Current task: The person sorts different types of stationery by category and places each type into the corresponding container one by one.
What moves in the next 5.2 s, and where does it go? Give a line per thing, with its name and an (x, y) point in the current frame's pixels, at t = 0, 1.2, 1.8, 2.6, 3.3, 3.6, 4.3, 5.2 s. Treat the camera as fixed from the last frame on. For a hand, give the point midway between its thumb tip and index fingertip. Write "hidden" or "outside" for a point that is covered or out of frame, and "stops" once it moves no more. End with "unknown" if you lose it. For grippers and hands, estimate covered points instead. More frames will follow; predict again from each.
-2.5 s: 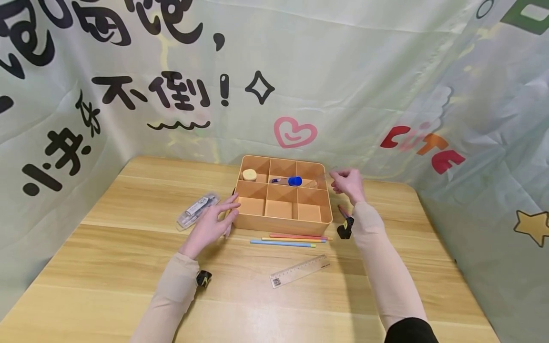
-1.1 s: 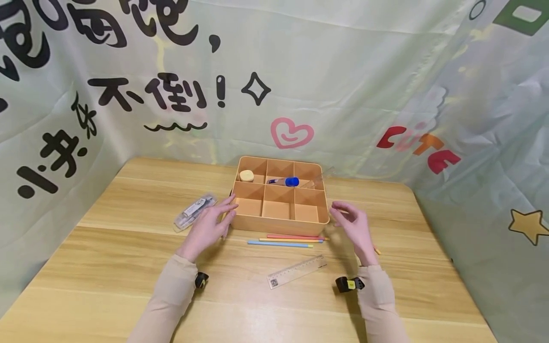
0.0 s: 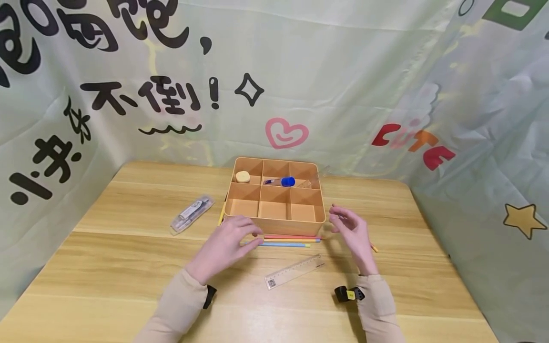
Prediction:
clear plastic ruler: (293, 272) (297, 269) (297, 271) (297, 272) (297, 272) (297, 272) (297, 271) (289, 255)
left hand: (267, 240) (290, 289) (284, 284) (276, 282) (277, 281) (276, 284) (275, 281) (267, 262)

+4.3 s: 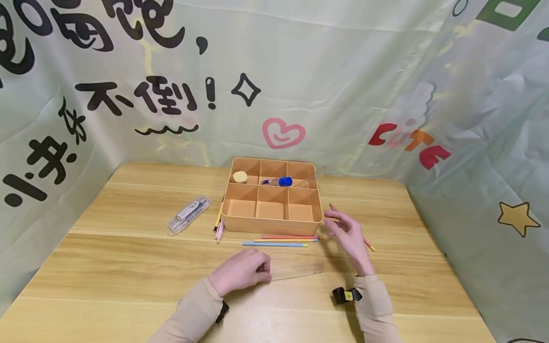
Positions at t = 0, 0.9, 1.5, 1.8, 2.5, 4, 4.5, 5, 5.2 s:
clear plastic ruler: (294, 271) (286, 255) (284, 240) (281, 228) (277, 198) (297, 168) hidden hidden hidden
left hand: (272, 281) (265, 263) (263, 246) (260, 237) (254, 207) (300, 160) (300, 171) (315, 175) (317, 176)

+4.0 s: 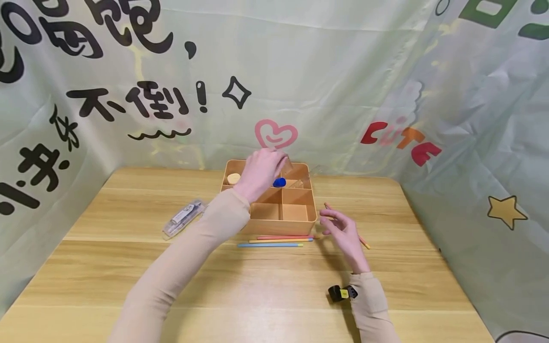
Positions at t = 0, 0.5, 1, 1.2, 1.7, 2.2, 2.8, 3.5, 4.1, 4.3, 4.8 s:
clear plastic ruler: (289, 169) hidden hidden hidden (308, 177) (305, 181) stops
left hand: (291, 160) (292, 171) (308, 175) (310, 176) (310, 173) (296, 168) (277, 168) (217, 162) (189, 179) (187, 186) (186, 199)

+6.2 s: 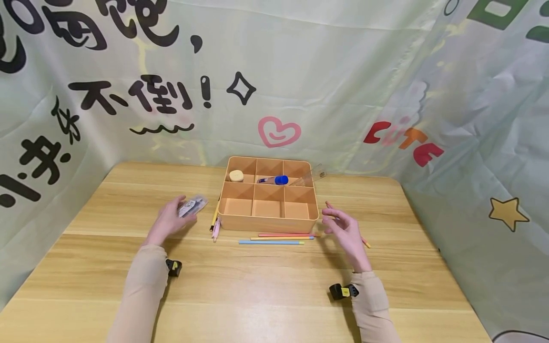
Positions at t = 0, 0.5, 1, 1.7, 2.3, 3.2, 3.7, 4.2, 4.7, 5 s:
clear plastic compass case: (190, 209) (191, 208) (191, 207) (191, 191) (197, 183) (214, 177) (224, 187) (232, 192) stops
left hand: (193, 207) (194, 208) (195, 207) (194, 192) (198, 179) (215, 164) (229, 170) (228, 172) (231, 176) (230, 176)
right hand: (329, 215) (328, 215) (328, 216) (329, 216) (346, 215) stops

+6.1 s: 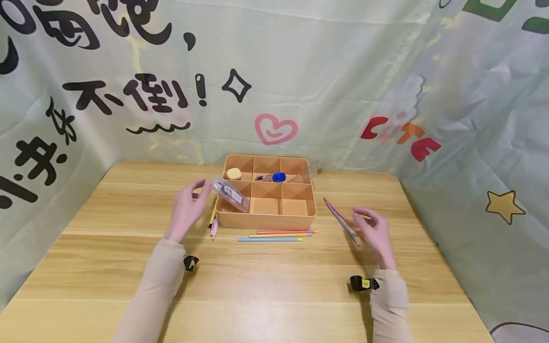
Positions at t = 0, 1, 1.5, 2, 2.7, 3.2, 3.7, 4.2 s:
purple pencil: (342, 223) (342, 223) (341, 222) (339, 225) (341, 222) (345, 208) (352, 196) (350, 190)
left hand: (211, 181) (193, 190) (199, 194) (216, 200) (221, 202) stops
right hand: (358, 213) (353, 231) (352, 239) (351, 241) (354, 236) (359, 220) (367, 209) (370, 202)

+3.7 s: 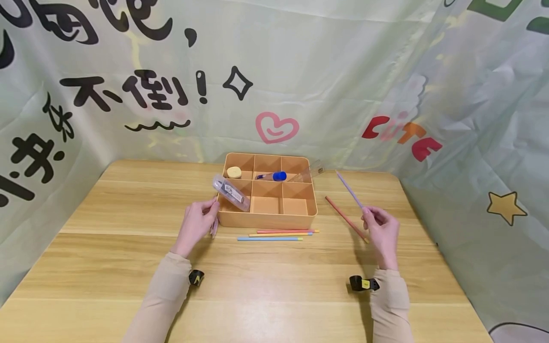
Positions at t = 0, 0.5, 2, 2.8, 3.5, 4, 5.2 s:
purple pencil: (354, 196) (353, 191) (312, 206) (311, 208) (310, 208) (307, 209) (306, 209)
right hand: (368, 209) (371, 202) (323, 211) (318, 211) (314, 210) (313, 211) (316, 208)

